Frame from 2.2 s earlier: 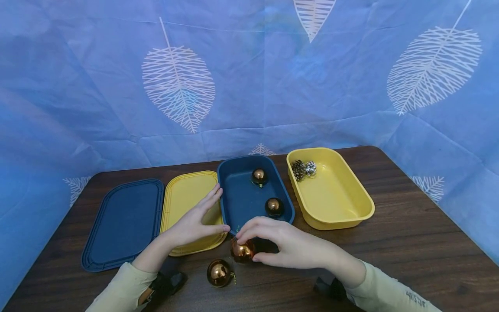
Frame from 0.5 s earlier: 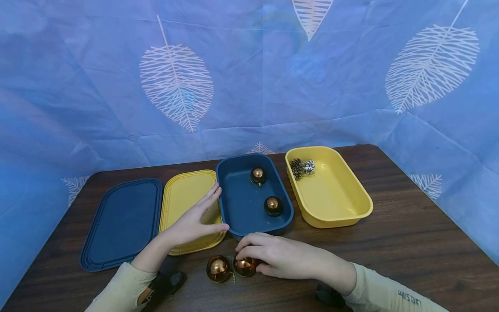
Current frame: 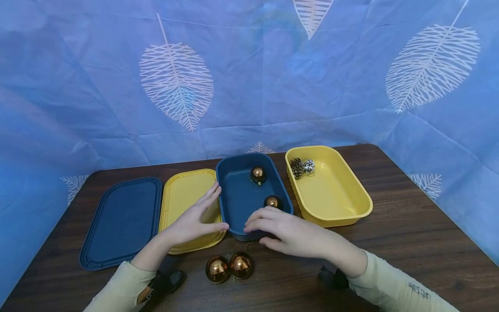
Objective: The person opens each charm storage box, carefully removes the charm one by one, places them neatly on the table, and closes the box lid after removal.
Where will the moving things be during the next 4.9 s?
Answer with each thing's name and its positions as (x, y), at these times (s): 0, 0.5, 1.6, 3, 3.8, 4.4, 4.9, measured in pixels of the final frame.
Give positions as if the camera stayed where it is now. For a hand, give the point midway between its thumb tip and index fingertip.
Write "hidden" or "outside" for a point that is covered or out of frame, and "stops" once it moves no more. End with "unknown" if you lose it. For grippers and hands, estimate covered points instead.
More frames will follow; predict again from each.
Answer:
shiny bronze ball ornament: (273, 204) (272, 205) (260, 212) (266, 257) stops
right hand: (259, 239) (270, 203) (266, 214) (270, 256) (270, 255) (274, 235) (263, 168)

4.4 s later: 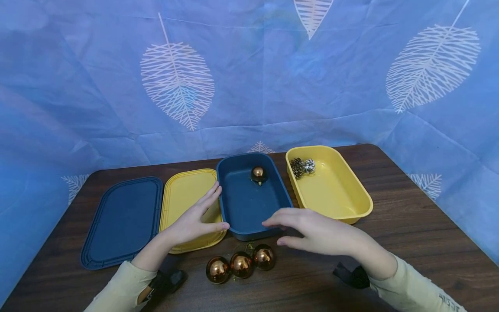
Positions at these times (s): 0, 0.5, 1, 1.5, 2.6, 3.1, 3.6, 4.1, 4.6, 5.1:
shiny bronze ball ornament: (259, 174) (259, 174) (259, 174) (258, 174) (253, 181) (282, 221) (287, 248) (288, 247) (287, 249) (285, 251)
right hand: (275, 235) (263, 168) (255, 158) (258, 170) (259, 180) (287, 220) (295, 247) stops

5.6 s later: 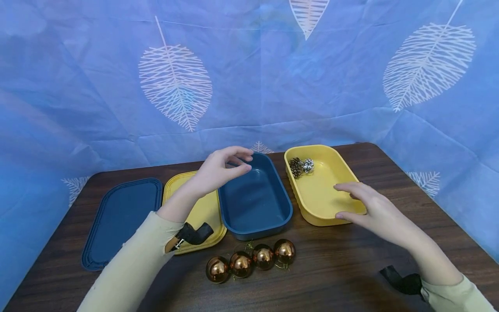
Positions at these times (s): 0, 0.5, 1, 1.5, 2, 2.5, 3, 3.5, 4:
white-tipped pine cone ornament: (296, 170) (296, 170) (296, 170) hidden hidden hidden (306, 158) (275, 193) (229, 265)
left hand: (258, 161) (294, 150) (311, 161) (313, 168) (308, 169) (309, 167) (317, 154) (279, 192) (235, 266)
right hand: (341, 203) (360, 201) stops

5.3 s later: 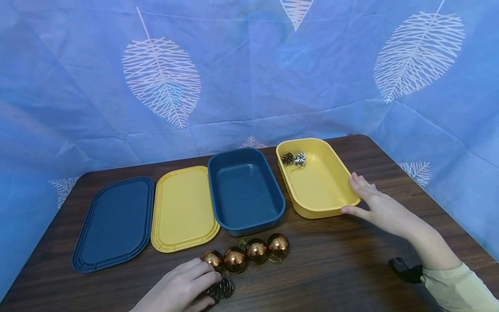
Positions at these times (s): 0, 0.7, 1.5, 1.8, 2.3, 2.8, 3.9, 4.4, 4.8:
white-tipped pine cone ornament: (220, 289) (212, 295) (209, 300) stops
left hand: (224, 293) (224, 296) (225, 300) (226, 274) (257, 183) (291, 144) (299, 158) (297, 160) (303, 155)

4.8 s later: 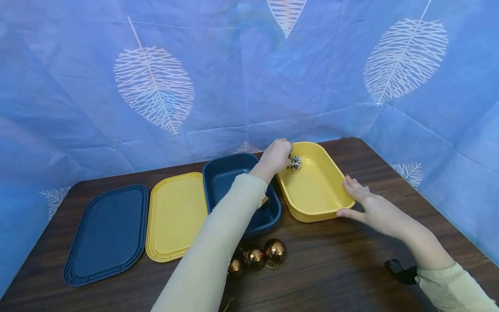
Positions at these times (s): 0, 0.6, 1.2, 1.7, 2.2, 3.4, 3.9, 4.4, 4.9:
white-tipped pine cone ornament: (288, 161) (279, 173) (239, 279) (240, 303) stops
left hand: (297, 158) (287, 171) (247, 279) (247, 304) (248, 301) (264, 184) (290, 159) (309, 154) (307, 160)

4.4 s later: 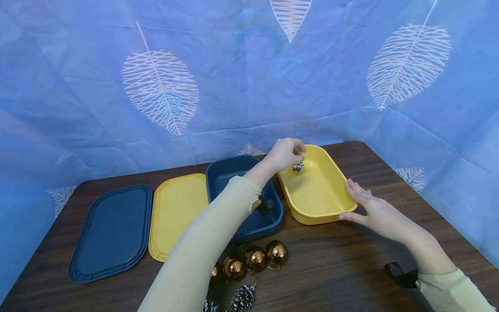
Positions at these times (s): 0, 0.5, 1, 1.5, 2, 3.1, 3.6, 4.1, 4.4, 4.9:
white-tipped pine cone ornament: (298, 166) (300, 164) (298, 168) (299, 169) (298, 155) (272, 286) (268, 292) stops
left hand: (311, 156) (310, 163) (308, 166) (308, 171) (310, 158) (281, 289) (277, 294) (275, 296) (275, 293) (256, 265)

